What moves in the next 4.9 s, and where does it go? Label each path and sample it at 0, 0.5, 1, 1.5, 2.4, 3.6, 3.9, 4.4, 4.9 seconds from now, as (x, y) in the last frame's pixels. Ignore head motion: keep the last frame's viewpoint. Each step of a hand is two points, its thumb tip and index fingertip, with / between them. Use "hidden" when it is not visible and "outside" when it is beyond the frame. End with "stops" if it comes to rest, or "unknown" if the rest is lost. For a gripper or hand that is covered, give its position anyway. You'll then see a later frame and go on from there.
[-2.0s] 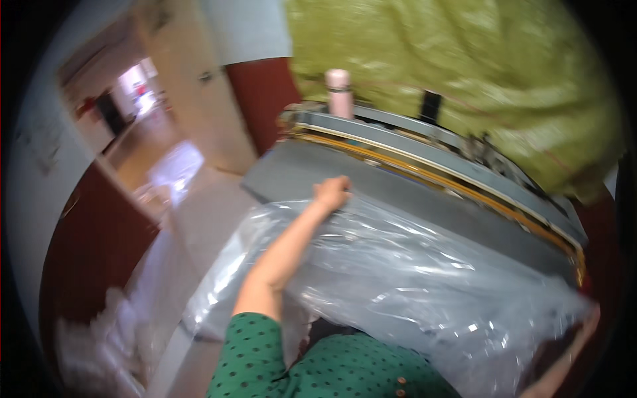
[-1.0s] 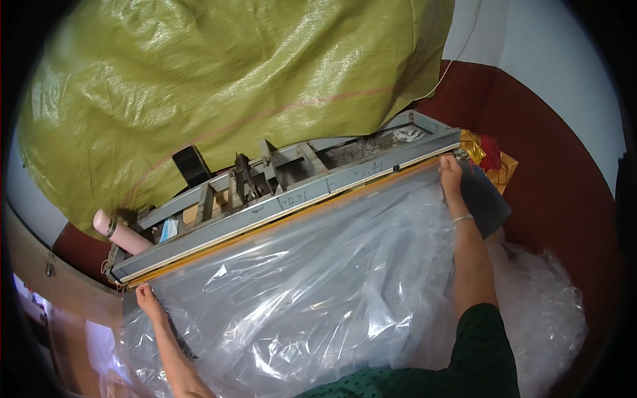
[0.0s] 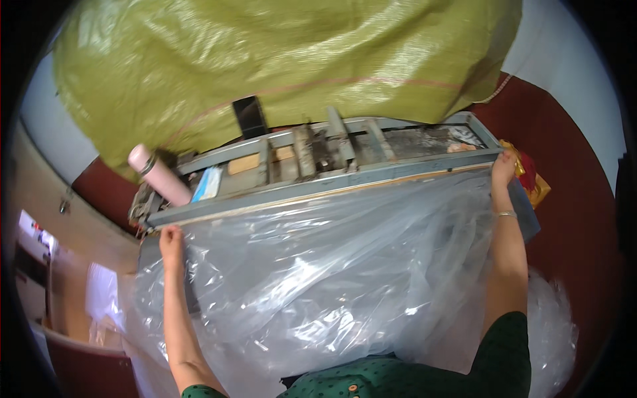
large clear plastic sheet: (333, 279) (299, 301) (321, 292) (320, 302) (334, 310) (342, 277) (342, 278) (340, 287) (357, 316)
left hand: (183, 228)/(181, 228) (156, 288)/(153, 283) (186, 339)/(171, 319) (194, 257)/(193, 256) (232, 247)/(229, 239) (193, 216)/(194, 222) (188, 220)/(186, 223) (202, 246)/(200, 245) (300, 281)/(289, 245)
right hand: (505, 154)/(509, 153) (332, 225)/(338, 222) (463, 228)/(470, 231) (460, 228)/(466, 230) (494, 264)/(499, 267) (453, 166)/(457, 170) (464, 168)/(466, 169) (458, 194)/(463, 195) (505, 256)/(509, 255)

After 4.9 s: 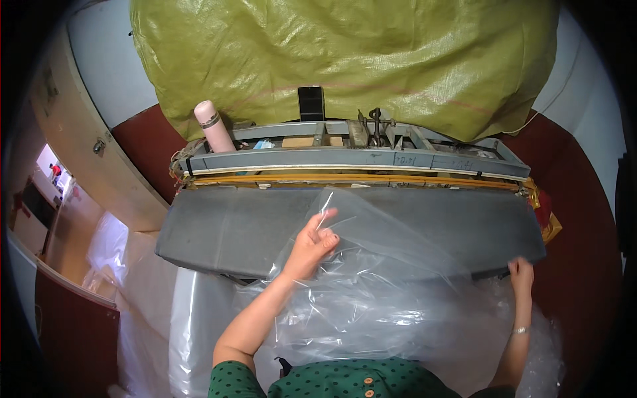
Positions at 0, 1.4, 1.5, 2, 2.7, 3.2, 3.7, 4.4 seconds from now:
large clear plastic sheet: (373, 294) (295, 314) (268, 336) (267, 329) (213, 355) (254, 332) (287, 325) (250, 319)
left hand: (338, 236)/(331, 209) (182, 380)/(187, 377) outside outside (154, 203)/(157, 208) (61, 225)/(57, 226) (212, 267)/(207, 269) (74, 134)/(76, 128)
right hand: (510, 268)/(513, 268) (281, 173)/(287, 175) (263, 191)/(270, 194) (270, 191)/(273, 198) (253, 330)/(257, 328) (324, 260)/(328, 259) (320, 288)/(318, 284) (270, 233)/(270, 230)

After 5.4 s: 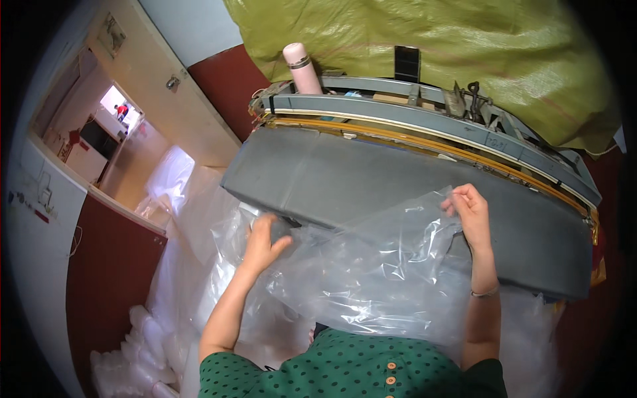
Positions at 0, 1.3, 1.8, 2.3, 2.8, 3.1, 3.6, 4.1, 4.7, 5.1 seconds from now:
large clear plastic sheet: (363, 279) (362, 271) (373, 276) (425, 286) (394, 269) (410, 233) (408, 272) (424, 270) (432, 275) (421, 268)
left hand: (290, 247)/(280, 220) (267, 204)/(282, 229) (272, 211)/(290, 231) (325, 292)/(320, 286) (178, 136)/(181, 130) (267, 145)/(252, 131) (305, 152)/(314, 159) (399, 317)/(397, 311) (359, 281)/(368, 280) (382, 294)/(386, 294)
right hand: (454, 195)/(451, 195) (343, 178)/(345, 179) (363, 179)/(360, 175) (561, 229)/(561, 228) (601, 296)/(600, 300) (589, 269)/(590, 272) (591, 268)/(591, 275) (589, 256)/(587, 262) stops

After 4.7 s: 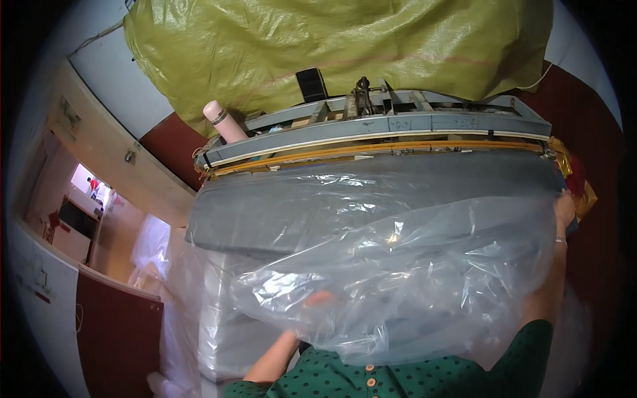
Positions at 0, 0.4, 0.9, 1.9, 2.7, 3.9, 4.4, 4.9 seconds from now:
large clear plastic sheet: (388, 269) (381, 265) (354, 249) (373, 253) (402, 255) (397, 217) (399, 223) (352, 232)
left hand: (314, 291)/(324, 289) (346, 299)/(351, 299) (147, 191)/(147, 197) (270, 179)/(271, 181) (291, 178)/(287, 178) (230, 171)/(232, 176) (231, 174)/(230, 175) (225, 183)/(224, 183)
right hand: (564, 189)/(565, 195) (566, 188)/(568, 193) (563, 190)/(565, 195) (577, 207)/(577, 210) (599, 220)/(598, 217) (530, 148)/(532, 154) (550, 158)/(551, 159) (476, 98)/(479, 95)

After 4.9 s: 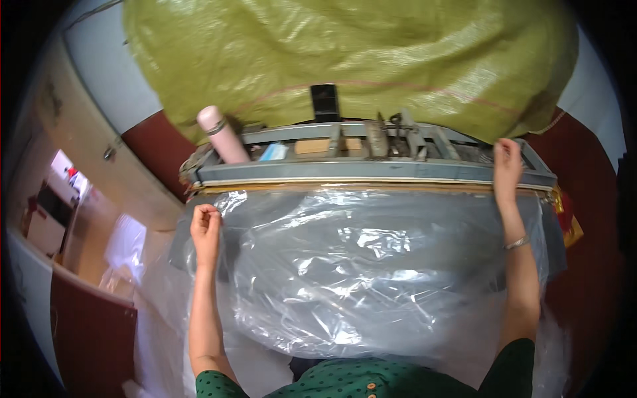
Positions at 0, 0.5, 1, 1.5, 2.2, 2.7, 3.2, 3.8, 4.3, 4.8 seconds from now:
large clear plastic sheet: (358, 274) (342, 282) (417, 285) (436, 298) (413, 300) (392, 311) (387, 305) (355, 300) (368, 306) (372, 313)
left hand: (217, 212)/(215, 211) (201, 244)/(186, 227) (357, 355)/(361, 331) (367, 347)/(385, 338) (380, 349)/(376, 336) (186, 298)/(201, 251) (143, 293)/(153, 288) (94, 258)/(99, 256) (238, 292)/(226, 267) (258, 291)/(256, 275)
right hand: (499, 146)/(500, 143) (319, 223)/(327, 225) (550, 234)/(551, 237) (547, 231)/(549, 236) (547, 230)/(549, 235) (548, 231)/(548, 235) (549, 229)/(549, 235) (548, 227)/(548, 232) (563, 255)/(563, 258) (565, 261)/(565, 262)

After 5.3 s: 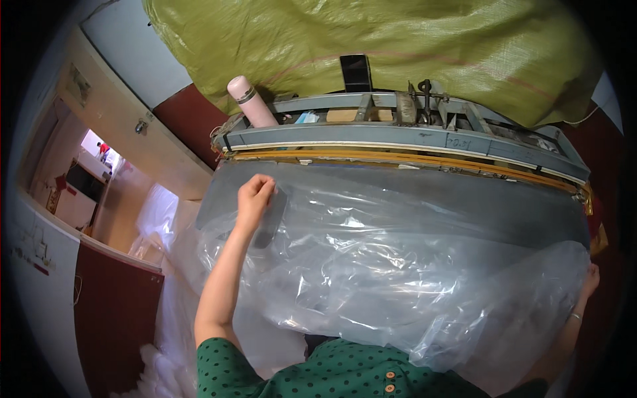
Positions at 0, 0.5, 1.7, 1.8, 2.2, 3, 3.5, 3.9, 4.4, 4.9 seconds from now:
large clear plastic sheet: (393, 279) (401, 276) (426, 245) (430, 248) (415, 245) (365, 258) (441, 267) (404, 275) (402, 271) (375, 257)
left hand: (274, 186)/(275, 186) (308, 177)/(304, 175) (246, 155)/(245, 161) (245, 157)/(244, 159) (248, 159)/(247, 158) (213, 222)/(202, 207) (337, 343)/(342, 316) (205, 257)/(217, 266) (260, 294)/(266, 289) (174, 171)/(167, 171)
right hand: (592, 264)/(591, 266) (600, 283)/(598, 282) (567, 188)/(568, 193) (573, 194)/(575, 197) (578, 185)/(580, 185) (426, 210)/(431, 208) (582, 247)/(583, 250) (577, 238)/(579, 239) stops

